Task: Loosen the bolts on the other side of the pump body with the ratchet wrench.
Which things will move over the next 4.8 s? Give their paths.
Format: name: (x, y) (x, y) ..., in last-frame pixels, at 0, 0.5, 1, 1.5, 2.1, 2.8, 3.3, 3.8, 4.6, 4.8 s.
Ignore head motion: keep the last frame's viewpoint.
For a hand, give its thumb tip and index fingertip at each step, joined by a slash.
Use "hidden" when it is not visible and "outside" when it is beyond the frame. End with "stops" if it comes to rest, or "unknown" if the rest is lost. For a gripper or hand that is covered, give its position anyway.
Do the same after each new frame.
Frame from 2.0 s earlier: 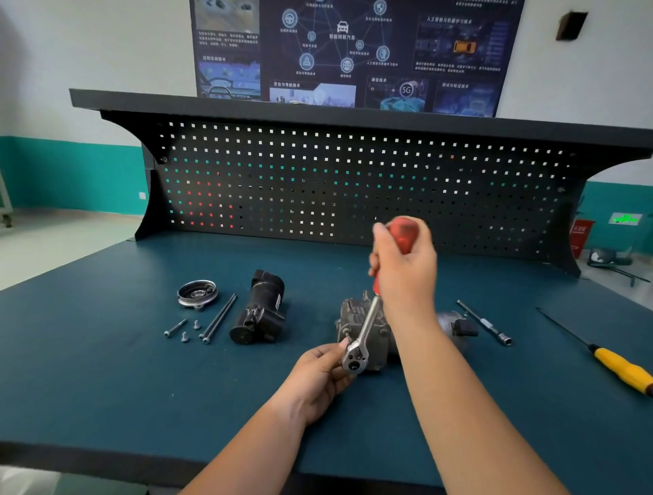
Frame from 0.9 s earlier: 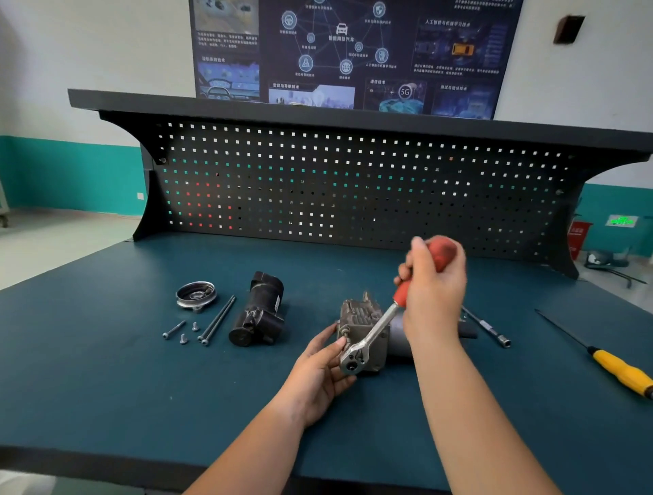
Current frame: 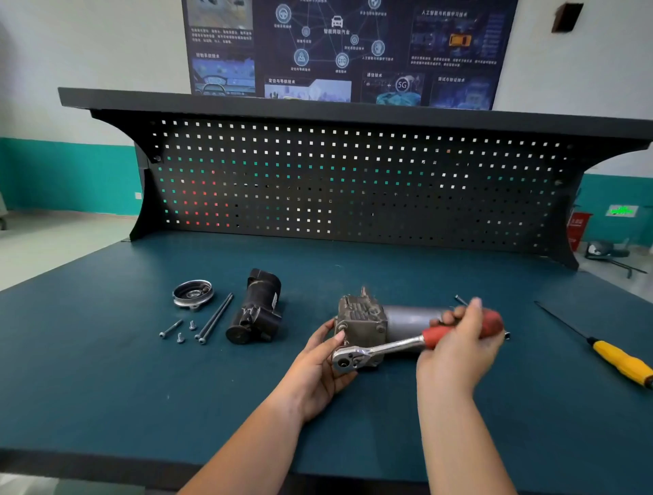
red-handled ratchet wrench: (417, 341) (405, 316) (339, 291) (310, 297) (412, 335) (417, 338) (323, 290) (296, 302) (408, 368) (407, 370)
right hand: (474, 299)/(475, 308) (441, 257)/(450, 265) (306, 225)/(316, 221) (262, 246)/(266, 237) (463, 287)/(466, 295) (467, 300)/(471, 307) (283, 231)/(290, 223) (243, 260)/(244, 250) (452, 348)/(450, 355) (446, 349)/(444, 356)

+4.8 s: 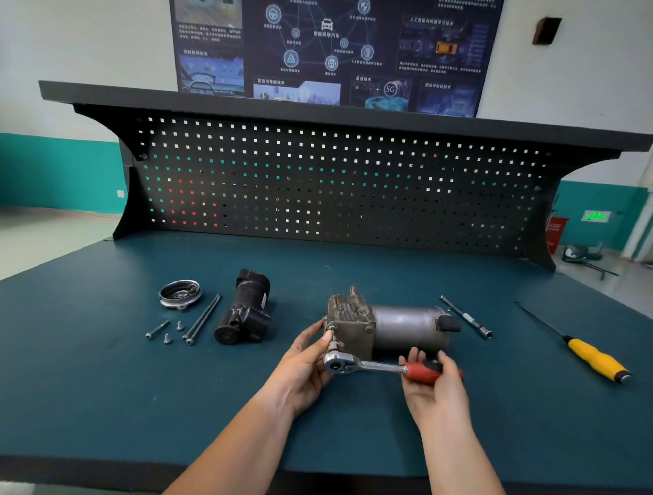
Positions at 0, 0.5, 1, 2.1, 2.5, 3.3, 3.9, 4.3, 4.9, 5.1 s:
red-handled ratchet wrench: (394, 368) (407, 370) (403, 351) (399, 318) (362, 284) (397, 369) (332, 293) (263, 327) (331, 291) (395, 314)
right hand: (432, 347)/(430, 354) (450, 338)/(450, 350) (443, 313)/(443, 321) (432, 264)/(437, 276) (354, 217)/(363, 223) (441, 347)/(436, 351) (303, 236)/(316, 230) (197, 316)/(209, 306) (301, 237)/(311, 228) (430, 262)/(434, 268)

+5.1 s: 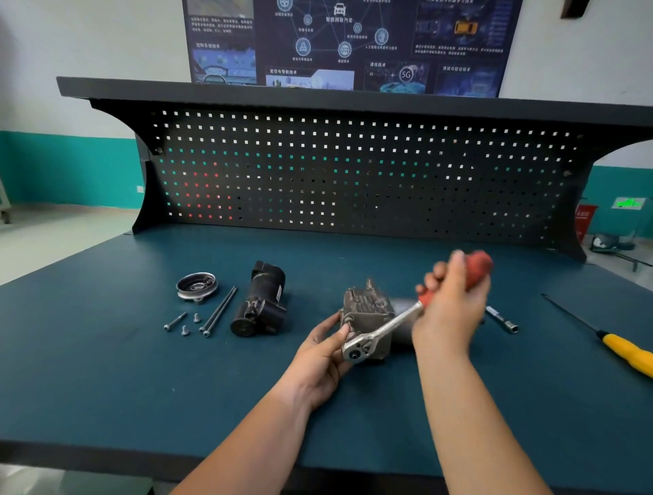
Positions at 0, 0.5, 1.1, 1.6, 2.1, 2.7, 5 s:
red-handled ratchet wrench: (416, 307) (425, 342) (376, 279) (390, 293) (419, 313) (422, 345) (330, 285)
left hand: (351, 327)/(350, 315) (346, 326)/(350, 316) (345, 329)/(351, 314) (340, 341)/(353, 316) (343, 342)/(350, 313) (351, 332)/(350, 310) (349, 337)/(347, 317)
right hand: (453, 253)/(458, 259) (483, 312)/(481, 319) (370, 212)/(381, 215) (385, 234)/(397, 226) (441, 265)/(453, 266) (468, 320)/(471, 326) (293, 243)/(293, 234)

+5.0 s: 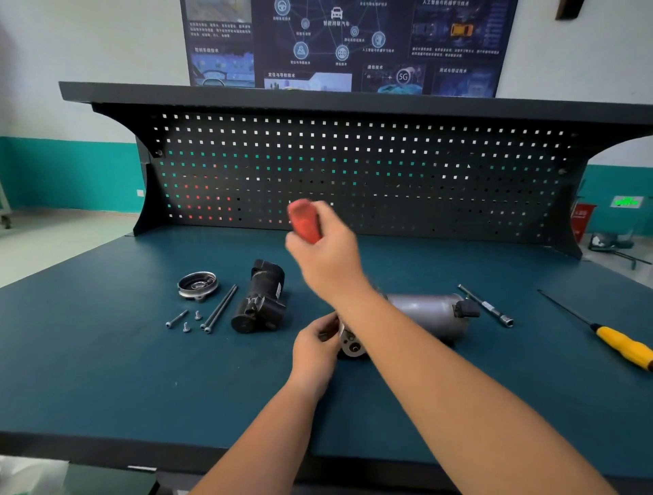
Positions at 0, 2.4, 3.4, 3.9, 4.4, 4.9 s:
red-handled ratchet wrench: (328, 279) (357, 269) (315, 280) (290, 360) (334, 272) (422, 317)
left hand: (347, 331)/(345, 312) (344, 335)/(343, 317) (335, 339)/(342, 338) unknown
right hand: (291, 239)/(291, 229) (349, 214)/(357, 213) (274, 242)/(270, 225) (244, 378)/(236, 373) (308, 223)/(311, 220) (456, 285)/(462, 290)

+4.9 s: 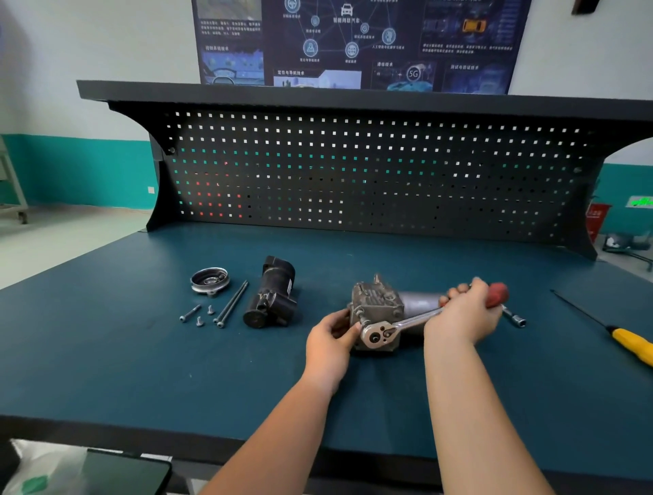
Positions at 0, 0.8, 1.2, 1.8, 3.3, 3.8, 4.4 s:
red-handled ratchet wrench: (434, 315) (309, 289) (314, 291) (429, 333) (347, 275) (429, 328) (406, 292)
left hand: (359, 325)/(352, 311) (353, 330)/(352, 331) (348, 336)/(349, 344) (360, 318)/(371, 330) (355, 325)/(365, 327) (357, 314)/(367, 327) (357, 314)/(368, 323)
right hand: (469, 284)/(475, 289) (262, 265)/(260, 254) (271, 259)/(268, 244) (474, 299)/(473, 304) (321, 255)/(351, 234) (443, 313)/(441, 314) (403, 269)/(423, 244)

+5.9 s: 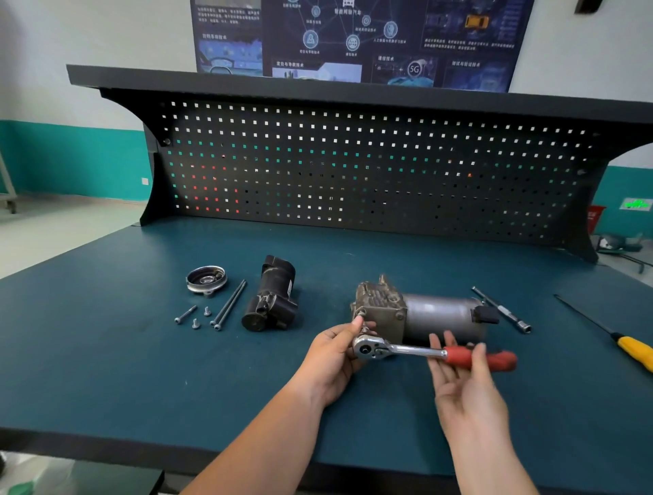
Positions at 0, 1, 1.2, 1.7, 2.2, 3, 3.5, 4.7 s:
red-handled ratchet wrench: (434, 353) (407, 284) (423, 295) (438, 347) (372, 284) (431, 364) (319, 290) (448, 380)
left hand: (364, 318)/(378, 328) (364, 320)/(373, 331) (367, 325)/(372, 336) (364, 324)/(375, 335) (364, 323)/(383, 334) (362, 321)/(374, 332) (362, 339)/(378, 336) (359, 327)/(379, 329)
right hand: (474, 340)/(463, 335) (406, 240)/(419, 235) (431, 244)/(440, 250) (480, 322)/(480, 326) (345, 241)/(361, 239) (464, 349)/(460, 346) (278, 258)/(291, 249) (476, 357)/(472, 363)

